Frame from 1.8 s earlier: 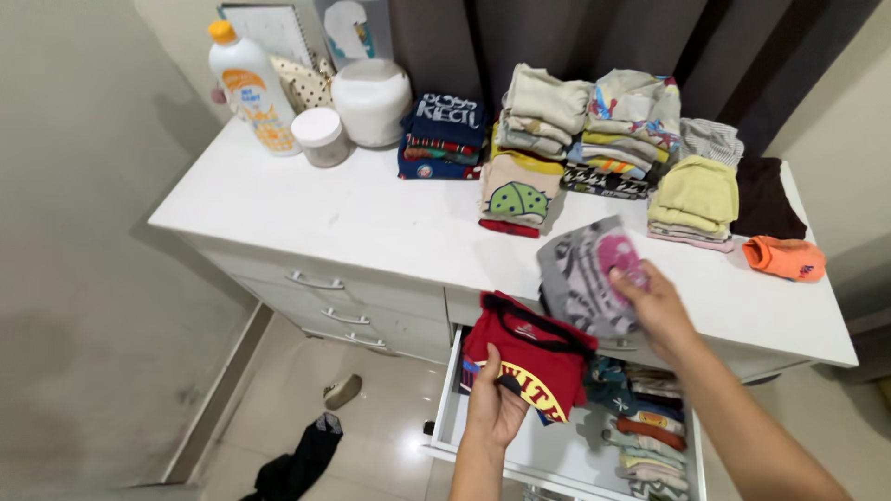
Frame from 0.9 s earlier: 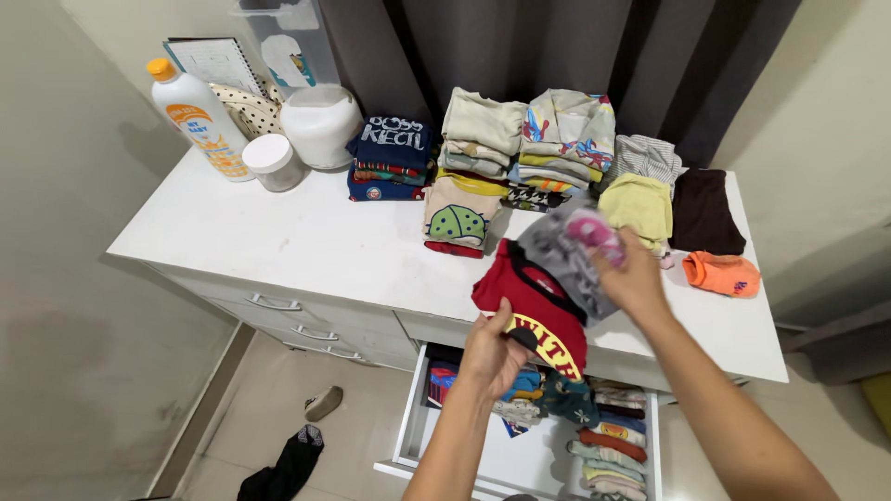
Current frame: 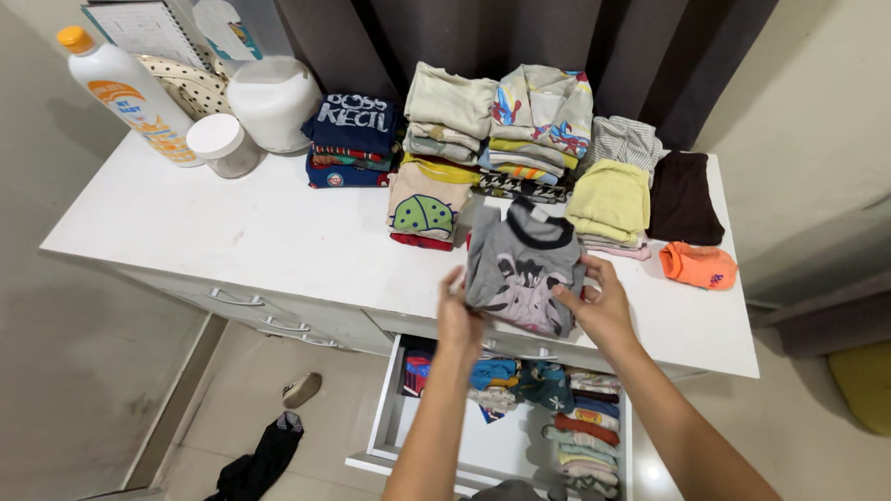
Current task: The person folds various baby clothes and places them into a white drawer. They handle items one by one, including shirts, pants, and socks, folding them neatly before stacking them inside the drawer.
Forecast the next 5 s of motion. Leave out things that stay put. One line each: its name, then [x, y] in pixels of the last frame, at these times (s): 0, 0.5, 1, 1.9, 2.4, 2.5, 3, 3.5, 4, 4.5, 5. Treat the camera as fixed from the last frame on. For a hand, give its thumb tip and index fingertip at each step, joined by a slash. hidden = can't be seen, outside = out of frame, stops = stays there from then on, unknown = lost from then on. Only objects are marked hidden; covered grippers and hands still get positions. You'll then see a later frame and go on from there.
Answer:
grey zebra-print shirt: [523, 271] [523, 292] [522, 290] [508, 236] [499, 249] stops
purple shirt with red and blue print: [418, 373] [418, 373] [418, 373] [418, 373] [418, 373] [418, 373] [418, 373] [418, 373] [423, 366] [419, 391] [394, 440]
left hand: [467, 280]/[469, 267] [490, 273]/[475, 272] [485, 285]/[459, 280] [453, 269]/[449, 258] [388, 333]/[389, 320] [377, 353]/[377, 340] [390, 450]/[390, 428] [403, 440]/[391, 421] [400, 439]/[392, 427] [399, 422]/[413, 418] [378, 412]/[406, 406]
right hand: [557, 289]/[579, 260] [558, 275]/[573, 275] [542, 302]/[570, 259] [499, 281]/[485, 252] [508, 289]/[490, 251] [500, 299]/[477, 274] [448, 433]/[431, 427] [424, 405]/[415, 372] [436, 364]/[439, 359] [441, 380]/[442, 377] [426, 409]/[423, 388]

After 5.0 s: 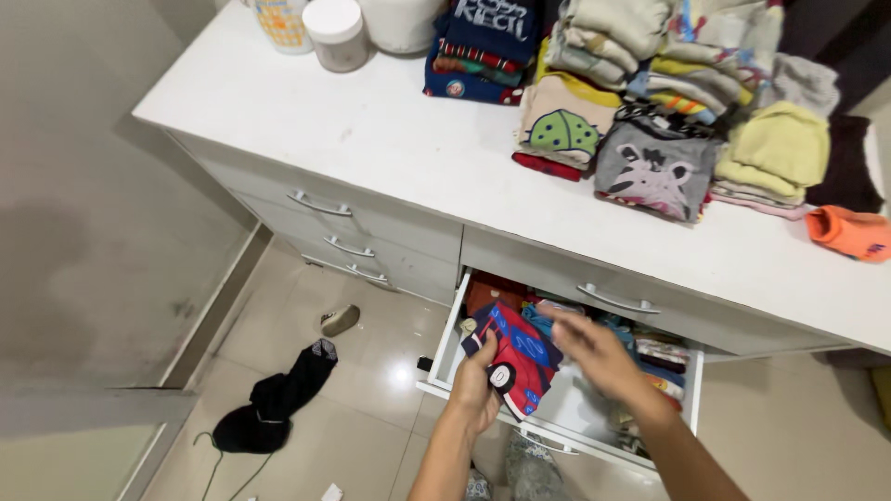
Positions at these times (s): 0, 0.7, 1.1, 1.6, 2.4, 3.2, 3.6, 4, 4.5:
purple shirt with red and blue print: [515, 358] [619, 312] [671, 248] [664, 159] [644, 187] stops
cream folded shirt: [469, 328] [469, 328] [469, 328] [469, 328] [469, 328] [469, 328] [486, 334] [483, 328] [526, 309]
left hand: [489, 329]/[517, 328] [631, 291]/[605, 298] [631, 224]/[597, 197] [599, 232]/[586, 202] [519, 271]/[521, 260] [460, 365]/[442, 345] [463, 366]/[443, 345] [463, 352]/[453, 344] [500, 312]/[496, 317]
right hand: [554, 331]/[538, 311] [640, 303]/[606, 291] [692, 242]/[680, 229] [655, 203]/[641, 156] [593, 274]/[574, 265] [497, 354]/[517, 350] [490, 336]/[497, 340] [496, 331]/[495, 331] [548, 317]/[545, 300]

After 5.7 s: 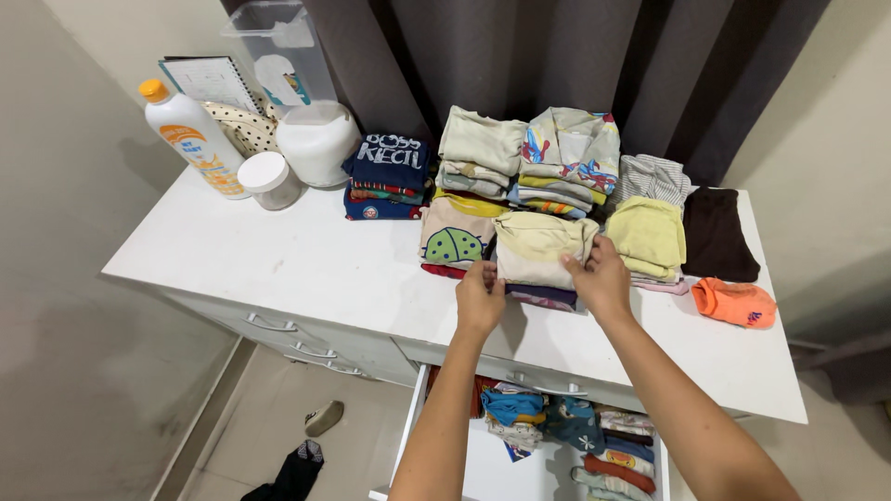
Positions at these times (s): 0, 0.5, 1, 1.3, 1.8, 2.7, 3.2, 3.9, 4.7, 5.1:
cream folded shirt: [543, 249] [543, 249] [543, 284] stops
rust-orange shirt with bear patch: [473, 395] [473, 395] [473, 395] [473, 395] [473, 395] [473, 395] [463, 390] [460, 398] [450, 439] [461, 460]
left hand: [501, 279]/[494, 269] [494, 308]/[486, 284] [443, 379]/[444, 366] [422, 442]/[427, 430] [417, 477]/[423, 462] [439, 465]/[423, 433] [441, 464]/[421, 432] [442, 459]/[424, 435] [440, 446]/[434, 430] [449, 471]/[445, 446]
right hand: [563, 256]/[587, 237] [576, 263]/[597, 245] [529, 360]/[513, 361] [502, 426]/[490, 427] [485, 460]/[477, 458] [463, 426]/[487, 405] [466, 410]/[480, 412] [467, 411]/[470, 402] [465, 448]/[473, 424] [474, 447]/[484, 433]

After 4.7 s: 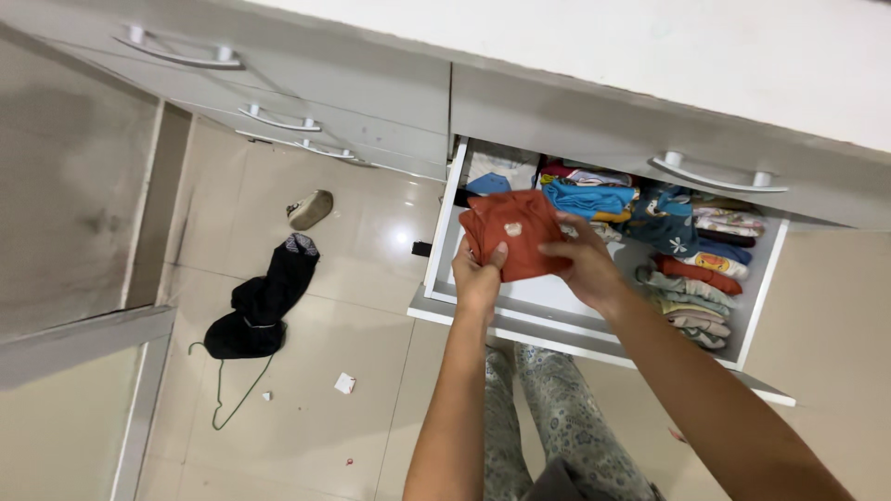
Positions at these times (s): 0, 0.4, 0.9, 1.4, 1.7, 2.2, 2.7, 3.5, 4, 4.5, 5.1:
rust-orange shirt with bear patch: [514, 235] [548, 266] [692, 245] outside outside outside outside outside stops
black shirt with white lettering: [464, 199] [464, 199] [464, 199] [464, 199] [464, 199] [464, 199] [464, 199] [464, 199] [464, 199] [464, 199] [489, 202]
left hand: [505, 245]/[491, 223] [537, 280]/[526, 246] [648, 246]/[634, 208] [884, 157]/[864, 107] outside outside outside [562, 98]/[593, 57] [479, 309]/[489, 289] [463, 274]/[457, 240] [484, 272]/[459, 241]
right hand: [546, 248]/[551, 215] [579, 247]/[587, 227] [786, 222]/[772, 193] outside outside outside outside outside [589, 284]/[579, 284] [533, 254]/[530, 232] [527, 184]/[529, 200]

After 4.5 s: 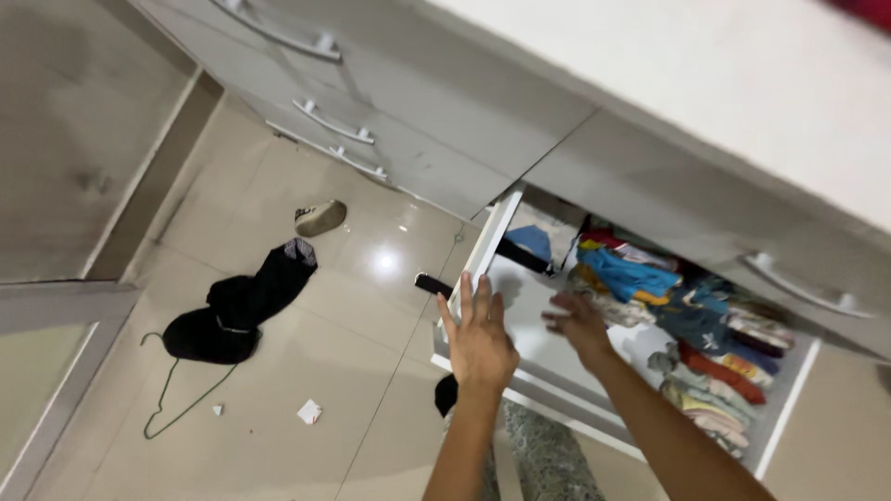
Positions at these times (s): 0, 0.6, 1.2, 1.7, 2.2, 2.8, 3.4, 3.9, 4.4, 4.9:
white and blue striped shark shirt: [539, 237] [551, 236] [563, 236] [695, 334] hidden hidden hidden hidden hidden hidden
black shirt with white lettering: [523, 257] [530, 258] [552, 265] [733, 467] hidden hidden hidden hidden outside hidden
left hand: [495, 335]/[493, 294] [520, 337]/[496, 295] [521, 319]/[515, 311] [593, 330]/[589, 297] outside outside outside outside outside outside
right hand: [560, 322]/[559, 297] [562, 245]/[559, 262] [586, 258]/[588, 256] [674, 361]/[661, 331] unknown

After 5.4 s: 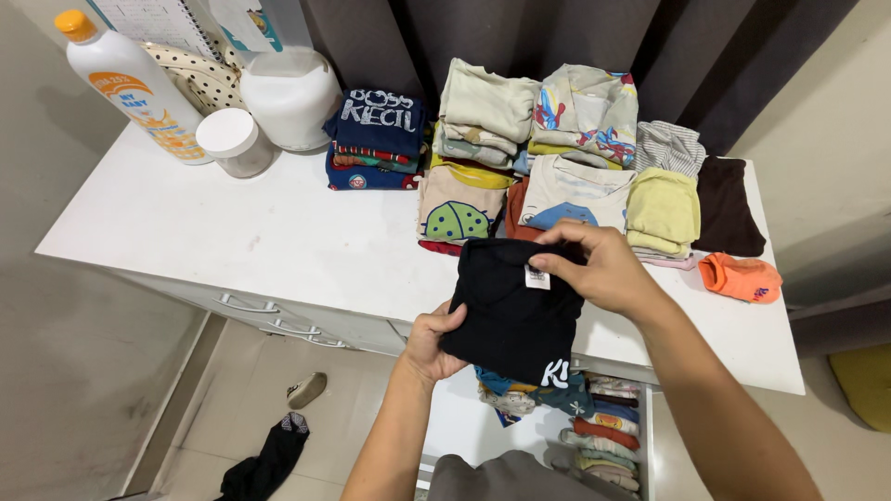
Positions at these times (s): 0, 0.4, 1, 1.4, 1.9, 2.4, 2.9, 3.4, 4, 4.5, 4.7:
black shirt with white lettering: [515, 310] [514, 273] [549, 227] [458, 252] [573, 194] [572, 195] [581, 199] [581, 199] hidden hidden hidden
left hand: [462, 305]/[496, 288] [462, 275]/[498, 266] [399, 247]/[466, 234] [443, 261]/[446, 229] [543, 212]/[525, 169] [501, 244]/[499, 228] [456, 343]/[461, 338] [485, 477]/[483, 465] [496, 431]/[489, 413] [495, 429]/[482, 411] [492, 421]/[480, 411]
right hand: [535, 262]/[536, 248] [512, 342]/[486, 268] [561, 234]/[551, 215] [514, 297]/[448, 263] [600, 257]/[560, 213] [611, 264]/[580, 210] [630, 343]/[609, 345] [589, 454]/[570, 446] [534, 401]/[535, 395] [523, 391]/[520, 389] [525, 403]/[525, 400]

